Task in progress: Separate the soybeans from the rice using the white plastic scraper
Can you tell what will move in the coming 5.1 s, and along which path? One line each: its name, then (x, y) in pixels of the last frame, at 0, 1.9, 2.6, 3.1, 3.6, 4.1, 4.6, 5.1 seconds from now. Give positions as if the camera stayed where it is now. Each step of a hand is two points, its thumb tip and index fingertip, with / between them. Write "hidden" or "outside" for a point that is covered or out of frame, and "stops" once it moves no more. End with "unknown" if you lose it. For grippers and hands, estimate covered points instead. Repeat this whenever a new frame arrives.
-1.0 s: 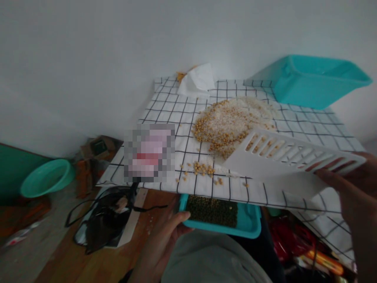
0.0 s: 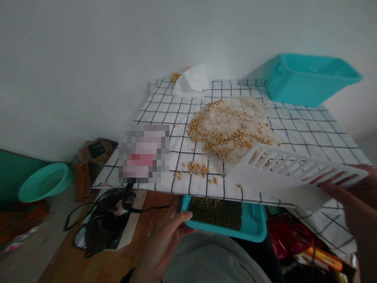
white slotted plastic scraper: (290, 175) hidden (255, 169) (254, 163) (254, 161) (254, 166) (249, 162) (245, 163)
small teal tray of beans: (224, 217) (210, 212) (209, 211) stops
left hand: (193, 213)/(191, 207) (181, 209)/(181, 198) (181, 210)/(178, 191) (180, 211)/(178, 194) (180, 211)/(179, 201) (180, 211)/(179, 202) stops

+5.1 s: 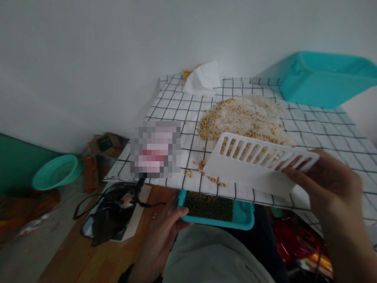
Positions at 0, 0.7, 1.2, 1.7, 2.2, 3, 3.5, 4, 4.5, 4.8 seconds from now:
white slotted plastic scraper: (258, 164) (256, 164) (257, 158) (254, 164) (256, 157) (257, 156) (249, 158) (250, 154) (246, 158) (253, 154)
left hand: (189, 208)/(188, 201) (188, 208)/(186, 197) (187, 207)/(185, 193) (188, 207)/(186, 198) (187, 208)/(185, 206) (186, 211)/(185, 197) (187, 207)/(185, 192) (187, 207)/(184, 197) (188, 206)/(186, 199) (188, 206)/(185, 201)
right hand: (282, 170)/(290, 160) (281, 171)/(286, 162) (279, 166)/(287, 156) (279, 171)/(286, 163) (279, 163)/(283, 153) (279, 163)/(285, 154) (273, 164)/(277, 152) (272, 160)/(277, 150) (268, 163)/(271, 151) (275, 160)/(279, 149)

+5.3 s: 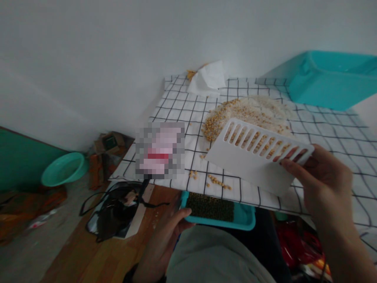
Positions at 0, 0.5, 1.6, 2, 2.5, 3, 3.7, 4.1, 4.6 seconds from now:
white slotted plastic scraper: (258, 155) (260, 157) (266, 154) (257, 152) (258, 150) (263, 148) (265, 149) (264, 147) (248, 145)
left hand: (192, 207)/(191, 197) (191, 209)/(187, 203) (191, 209)/(189, 205) (190, 209)/(188, 197) (190, 209)/(187, 202) (192, 210)/(188, 199) (191, 210)/(188, 192) (191, 210)/(188, 193) (189, 210)/(187, 196)
right hand: (281, 161)/(286, 152) (282, 163)/(288, 153) (285, 162)/(292, 152) (279, 158)/(282, 148) (277, 157)/(282, 148) (284, 154)/(289, 146) (283, 156)/(289, 149) (282, 154)/(288, 146) (270, 153)/(276, 151)

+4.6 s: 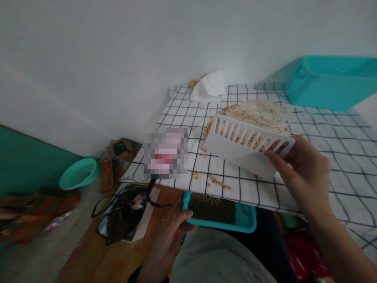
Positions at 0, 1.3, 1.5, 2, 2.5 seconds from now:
white slotted plastic scraper: (246, 146) (255, 175) (255, 176) (259, 185) (255, 183)
small teal tray of beans: (219, 211) (214, 230) (214, 228) (211, 230) (210, 231)
left hand: (192, 210)/(190, 197) (184, 234)/(183, 222) (182, 234)/(181, 222) (180, 237)/(181, 223) (181, 237)/(176, 227)
right hand: (266, 154)/(272, 152) (287, 181)/(291, 180) (288, 187)/(292, 185) (294, 199)/(294, 191) (288, 195)/(289, 189)

